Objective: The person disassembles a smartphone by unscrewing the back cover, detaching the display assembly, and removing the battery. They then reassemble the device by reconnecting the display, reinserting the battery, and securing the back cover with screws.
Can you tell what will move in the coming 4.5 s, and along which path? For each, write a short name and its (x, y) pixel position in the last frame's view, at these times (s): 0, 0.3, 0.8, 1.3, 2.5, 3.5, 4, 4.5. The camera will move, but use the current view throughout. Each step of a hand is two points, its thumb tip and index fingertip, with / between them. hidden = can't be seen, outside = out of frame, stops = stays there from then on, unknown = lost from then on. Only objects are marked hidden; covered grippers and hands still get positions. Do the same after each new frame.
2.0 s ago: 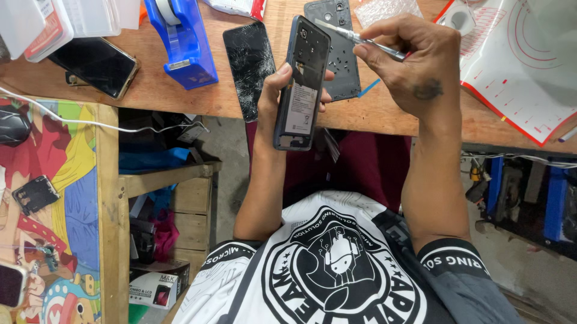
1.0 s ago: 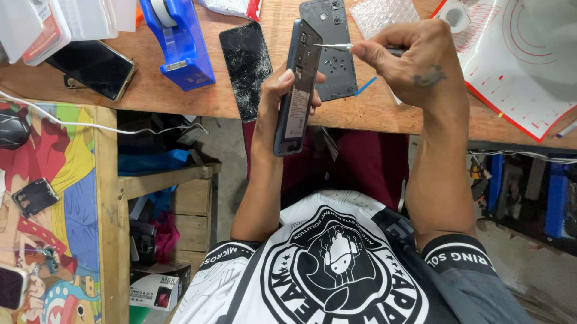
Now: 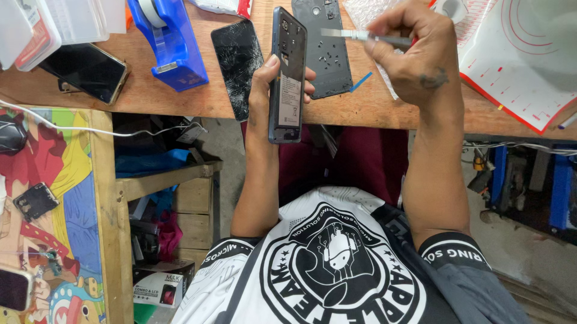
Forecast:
dark blue smartphone with exposed battery: (288, 76) (295, 81) (288, 82) (286, 80) (290, 80) (286, 85) (291, 89) (292, 89)
silver precision screwdriver with red cap: (370, 37) (345, 27) (341, 39) (348, 43) (347, 43) (350, 44) (354, 44) (357, 41)
left hand: (269, 58)/(300, 61) (271, 64)/(314, 64) (265, 66)/(302, 69) (263, 65)/(303, 54) (278, 63)/(302, 43) (265, 69)/(305, 61) (280, 73)/(307, 55) (285, 72)/(304, 45)
right hand: (366, 39)/(373, 30) (329, 33)/(332, 27) (329, 43)/(336, 48) (344, 49)/(349, 39) (358, 38)/(356, 32) (353, 48)/(349, 40) (354, 46)/(363, 50) (358, 52)/(373, 6)

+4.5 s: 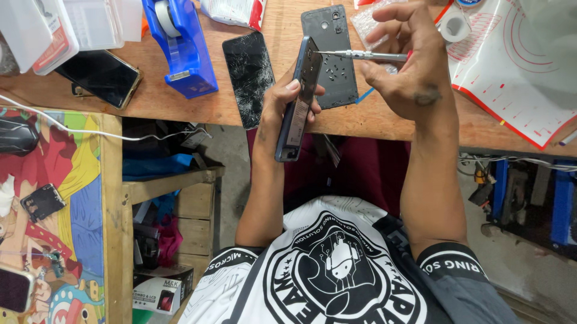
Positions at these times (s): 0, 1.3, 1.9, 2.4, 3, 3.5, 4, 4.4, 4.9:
silver precision screwdriver with red cap: (363, 55) (341, 41) (339, 56) (350, 49) (351, 63) (355, 62) (356, 62) (357, 61) (371, 62)
left hand: (292, 82)/(311, 57) (292, 83)/(310, 60) (282, 82)/(318, 76) (277, 79)/(311, 76) (281, 82)/(313, 67) (292, 86)/(311, 65) (294, 86)/(303, 50) (296, 82)/(305, 48) (287, 77)/(298, 51)
right hand: (364, 66)/(379, 23) (331, 47)/(336, 58) (319, 61)/(323, 56) (337, 52)/(341, 52) (349, 64)/(356, 65) (346, 59)/(354, 60) (348, 68)/(369, 22) (352, 71)/(363, 43) (373, 72)/(377, 70)

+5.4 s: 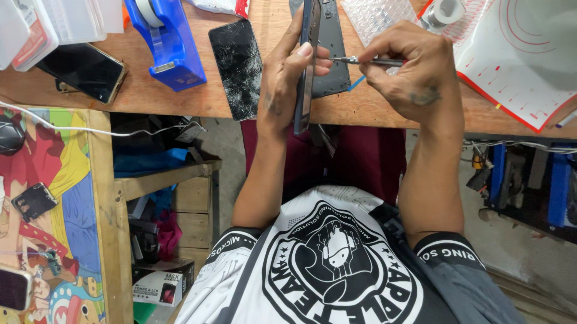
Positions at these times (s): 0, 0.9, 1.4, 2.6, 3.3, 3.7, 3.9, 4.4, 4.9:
dark blue smartphone with exposed battery: (307, 63) (294, 83) (295, 89) (282, 83) (295, 64) (295, 72) (296, 71) (311, 49) (335, 60)
silver precision screwdriver with red cap: (368, 61) (357, 35) (353, 39) (365, 41) (392, 37) (392, 40) (397, 36) stops
left hand: (305, 54)/(303, 8) (280, 68)/(314, 53) (286, 76)/(312, 54) (274, 68)/(284, 35) (271, 46)/(317, 33) (261, 54)/(317, 38) (264, 57)/(318, 43) (305, 41)/(256, 4) (306, 32)/(308, 20)
right hand: (370, 67)/(366, 61) (355, 39)/(367, 34) (364, 32)/(364, 59) (363, 48)/(373, 42) (386, 36)/(382, 31) (390, 50)/(384, 39) (393, 45)/(390, 34) (316, 89)/(343, 17) (321, 97)/(349, 21)

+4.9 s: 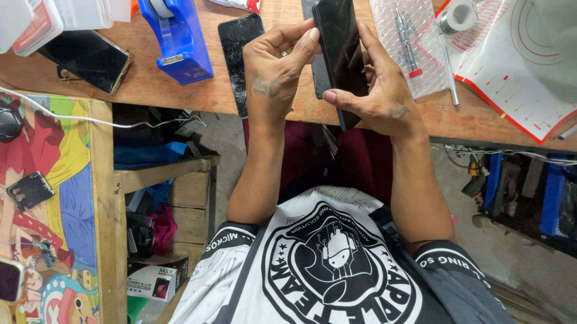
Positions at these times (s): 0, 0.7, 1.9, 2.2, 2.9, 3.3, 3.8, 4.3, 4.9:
dark blue smartphone with exposed battery: (343, 61) (344, 65) (362, 44) (363, 43) (378, 38) (363, 50) (355, 58) (350, 61) (346, 61)
left hand: (317, 31)/(318, 19) (319, 40)/(321, 29) (316, 18)/(317, 19) (323, 16)/(325, 11) (318, 5)/(309, 10) (330, 10)/(334, 3) (334, 34)/outside (327, 33)/outside (305, 27)/(311, 18)
right hand: (327, 98)/(359, 22) (325, 111)/(357, 24) (346, 84)/(406, 4) (347, 82)/(402, 2) (356, 73)/outside (337, 83)/(369, 2) (335, 97)/(366, 17) (325, 106)/(363, 16) (331, 108)/(373, 16)

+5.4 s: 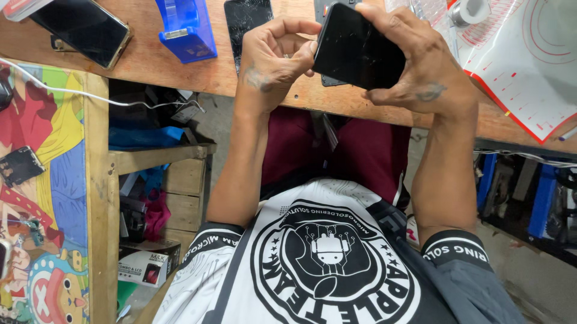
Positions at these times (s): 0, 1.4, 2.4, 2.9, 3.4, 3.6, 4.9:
dark blue smartphone with exposed battery: (370, 51) (389, 38) (386, 41) (384, 39) (360, 53) (365, 48) (369, 50)
left hand: (315, 41)/(320, 29) (338, 76)/(338, 60) (340, 79)/(342, 60) (350, 75)/(348, 45) (340, 34)/outside (341, 29)/outside (318, 35)/(324, 23)
right hand: (367, 98)/(360, 6) (388, 18)/outside (382, 29)/outside (380, 34)/outside (344, 67)/outside (335, 71)/outside (360, 91)/(363, 1)

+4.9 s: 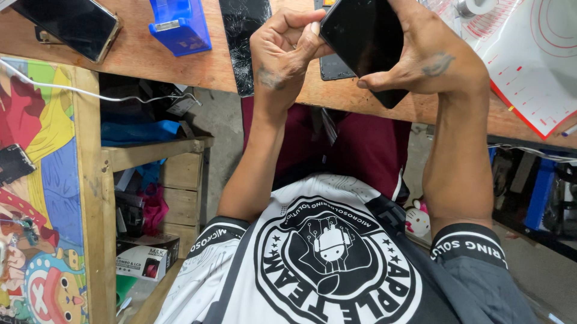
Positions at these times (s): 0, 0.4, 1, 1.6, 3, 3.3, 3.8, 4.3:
dark blue smartphone with exposed battery: (370, 42) (373, 52) (358, 21) (392, 28) (378, 37) (374, 39) (368, 44) (379, 30)
left hand: (317, 26)/(324, 13) (324, 35)/(332, 21) (295, 34)/outside (320, 50)/(317, 30) (349, 54)/(351, 24) (348, 33)/(351, 4) (339, 7)/outside (357, 87)/(365, 49)
right hand: (360, 85)/outside (360, 97)/(345, 6) (368, 56)/outside (408, 22)/(397, 3) (367, 38)/outside (349, 56)/(373, 1) (329, 76)/outside (378, 16)/outside

